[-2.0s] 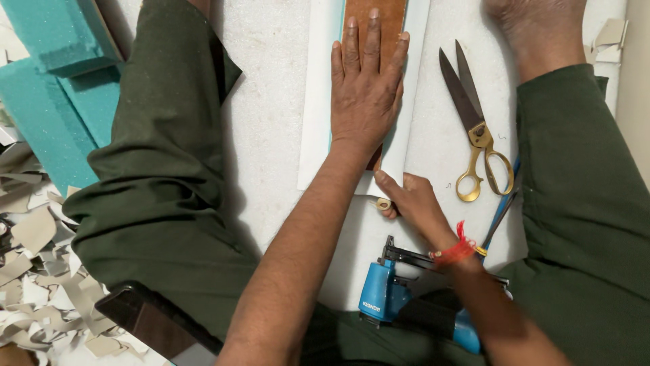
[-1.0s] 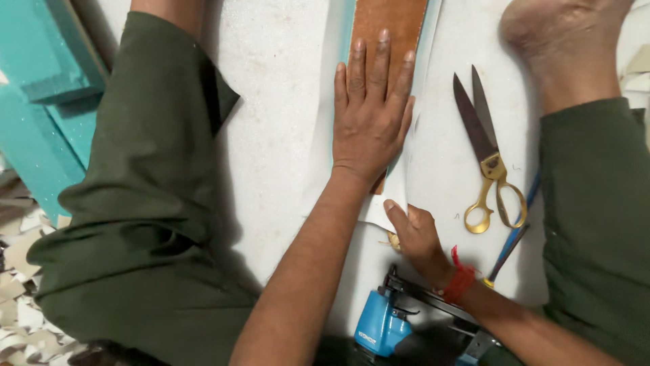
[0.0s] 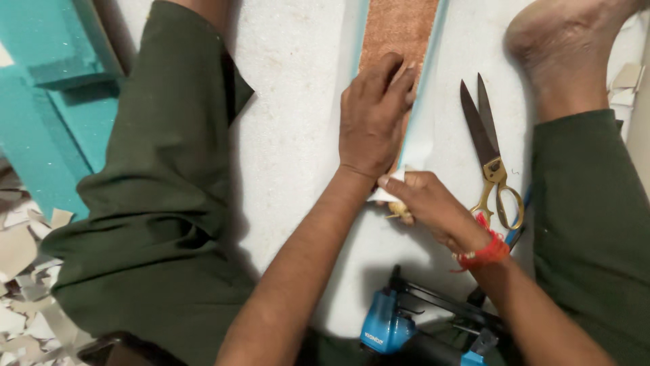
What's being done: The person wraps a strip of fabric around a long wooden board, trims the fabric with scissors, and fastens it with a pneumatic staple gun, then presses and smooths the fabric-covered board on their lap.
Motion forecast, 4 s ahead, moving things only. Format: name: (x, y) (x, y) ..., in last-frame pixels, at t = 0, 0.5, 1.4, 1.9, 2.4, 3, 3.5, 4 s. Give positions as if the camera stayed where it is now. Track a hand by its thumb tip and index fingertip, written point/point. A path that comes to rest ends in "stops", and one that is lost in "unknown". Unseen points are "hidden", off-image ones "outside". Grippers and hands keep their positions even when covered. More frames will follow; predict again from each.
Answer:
long wooden board with foam and beige fabric: (396, 61) (401, 51) (398, 53) (408, 50) (414, 35) (417, 37) (414, 46) (415, 44)
blue pneumatic staple gun: (418, 325) (418, 325) (418, 325) (422, 310) (465, 255) (456, 208) (455, 200) (453, 196)
left hand: (414, 100)/(412, 69) (399, 172)/(393, 109) (394, 170)/(406, 119) (396, 168)/(378, 157) (401, 166)/(380, 162) (402, 162)/(383, 162) (403, 165)/(383, 166) (403, 156)/(386, 161)
right hand: (382, 178)/(385, 202) (384, 159)/(388, 172) (390, 151)/(392, 169) (419, 352)/(414, 287) (493, 288)/(455, 213) (490, 218)/(446, 176) (487, 201)/(449, 164) (481, 206)/(449, 165)

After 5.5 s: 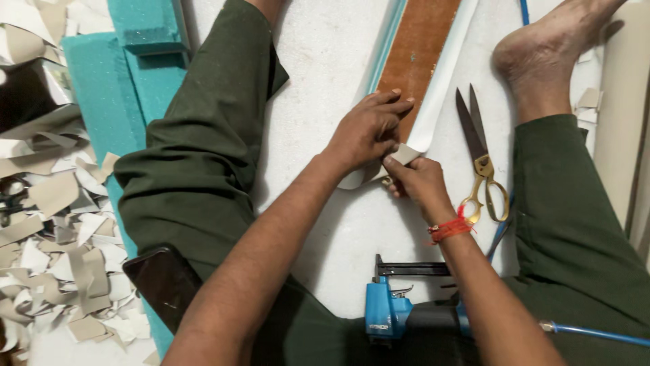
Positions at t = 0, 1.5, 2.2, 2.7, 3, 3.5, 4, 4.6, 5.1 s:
long wooden board with foam and beige fabric: (416, 61) (372, 64) (376, 65) (370, 77) (372, 75) (379, 73) (375, 78) (379, 68) (370, 49)
left hand: (396, 144)/(389, 134) (372, 166)/(359, 181) (395, 119)/(392, 101) (430, 97)/(446, 62) (422, 91)/(452, 59) (436, 96)/(460, 63) (387, 151)/(388, 142) (387, 183)/(372, 164) (384, 182)/(383, 164)
right hand: (387, 162)/(391, 176) (382, 193)/(370, 206) (374, 183)/(366, 201) (370, 209)/(356, 217) (377, 206)/(360, 213) (389, 192)/(373, 194) (386, 169)/(384, 180) (388, 162)/(391, 177) (395, 83)/(394, 56)

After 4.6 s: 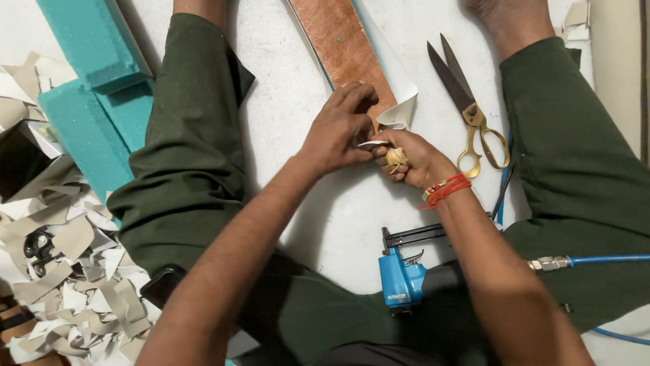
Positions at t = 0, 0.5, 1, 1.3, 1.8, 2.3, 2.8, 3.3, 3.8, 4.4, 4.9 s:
long wooden board with foam and beige fabric: (343, 43) (326, 27) (331, 40) (335, 49) (337, 49) (338, 50) (344, 42) (348, 46) (351, 43) (353, 39) (358, 39)
blue pneumatic staple gun: (421, 272) (421, 272) (421, 272) (421, 272) (421, 272) (421, 272) (421, 272) (421, 272) (434, 264) (432, 223) (442, 142)
left hand: (378, 156)/(359, 141) (376, 156)/(370, 138) (364, 182)/(373, 166) (376, 181)/(373, 173) (368, 145)/(371, 136) (374, 131)/(369, 120) (371, 126)/(366, 114) (382, 127)/(366, 121) (384, 125)/(368, 119) (389, 123)/(376, 115) (393, 123)/(379, 119)
right hand: (377, 135)/(383, 149) (359, 54)/(352, 27) (329, 89)/(328, 49) (328, 98)/(329, 58) (345, 73)/(334, 52) (369, 60)/(360, 26) (369, 156)/(376, 93) (386, 150)/(396, 89) (439, 316)/(419, 253) (462, 248)/(417, 177) (451, 171)/(462, 162)

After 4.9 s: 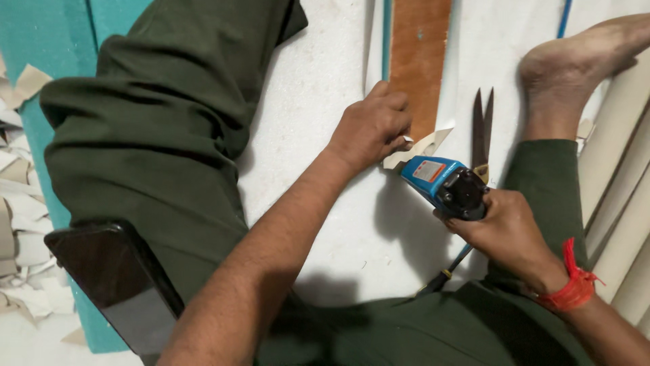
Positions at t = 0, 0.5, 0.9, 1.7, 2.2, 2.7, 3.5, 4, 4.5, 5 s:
long wooden board with foam and beige fabric: (418, 46) (419, 46) (419, 37) (420, 36) (417, 18) outside stops
blue pneumatic staple gun: (447, 186) (434, 186) (434, 191) (439, 183) (644, 338) outside hidden hidden hidden outside
large brass-handled scissors: (480, 171) (480, 171) (480, 171) (480, 171) (480, 171) (480, 171) (480, 171) (485, 231) (491, 298) outside
black smartphone: (114, 290) (114, 290) (114, 290) (114, 290) (114, 290) (114, 290) (114, 290) (114, 290) (162, 305) (186, 232)
left hand: (410, 146)/(399, 136) (411, 147)/(398, 136) (408, 144)/(399, 135) (405, 142)/(397, 134) (403, 139)/(396, 129) (353, 145)/(349, 134) (241, 219)/(236, 211) (90, 205)/(100, 171) (138, 224)/(146, 205) (152, 179)/(158, 165)
right hand: (443, 216)/(452, 212) (436, 214)/(446, 209) (442, 213)/(449, 204) (463, 211)/(454, 186) (583, 28)/outside (565, 69)/outside (493, 201)/(507, 191) unknown

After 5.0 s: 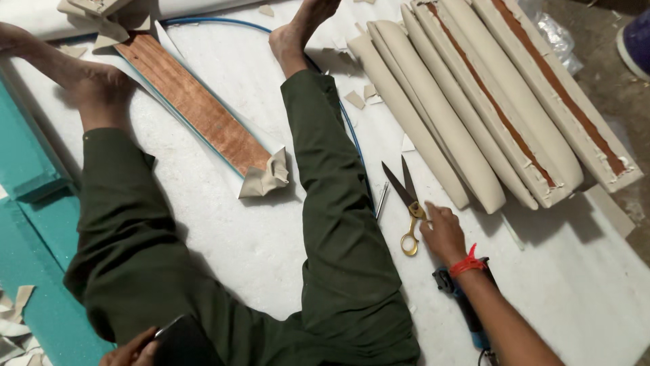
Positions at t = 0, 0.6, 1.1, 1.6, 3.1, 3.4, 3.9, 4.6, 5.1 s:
long wooden board with foam and beige fabric: (193, 104) (193, 104) (193, 104) (193, 104) (244, 175) (248, 173) (251, 172) (248, 186) (247, 187)
black and yellow screwdriver: (382, 203) (375, 221) (399, 229) hidden (393, 218) stops
black smartphone: (185, 344) (182, 359) (187, 358) hidden (169, 350) stops
left hand: (148, 326)/(150, 315) (150, 347)/(151, 332) (163, 329)/(165, 328) (229, 166)/(208, 168) (274, 227)/(264, 226) (284, 225)/(273, 223) (278, 206)/(253, 180) (276, 224)/(256, 198) (278, 222)/(248, 198)
right hand: (417, 223)/(423, 201) (368, 212)/(385, 189) (388, 174)/(385, 159) (270, 134)/(275, 117) (280, 208)/(280, 206) (270, 185)/(275, 188) (274, 185)/(277, 190) (272, 202)/(273, 208) (269, 192)/(273, 196)

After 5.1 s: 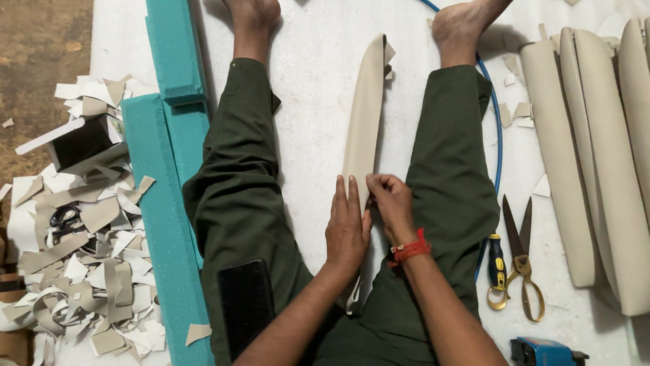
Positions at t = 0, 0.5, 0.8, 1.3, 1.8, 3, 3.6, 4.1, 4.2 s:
left hand: (368, 212)/(351, 177) (368, 213)/(363, 179) (367, 213)/(361, 180) (342, 166)/(337, 150) (354, 150)/(348, 127) (370, 160)/(374, 134) (362, 187)/(356, 152) (360, 187)/(351, 156) (355, 190)/(344, 162)
right hand: (368, 177)/(369, 181) (370, 166)/(372, 176) (364, 151)/(375, 179) (370, 151)/(369, 178) (374, 157)/(372, 183) (376, 171)/(361, 185) (370, 169)/(361, 193) (368, 161)/(358, 183) (368, 162)/(358, 184)

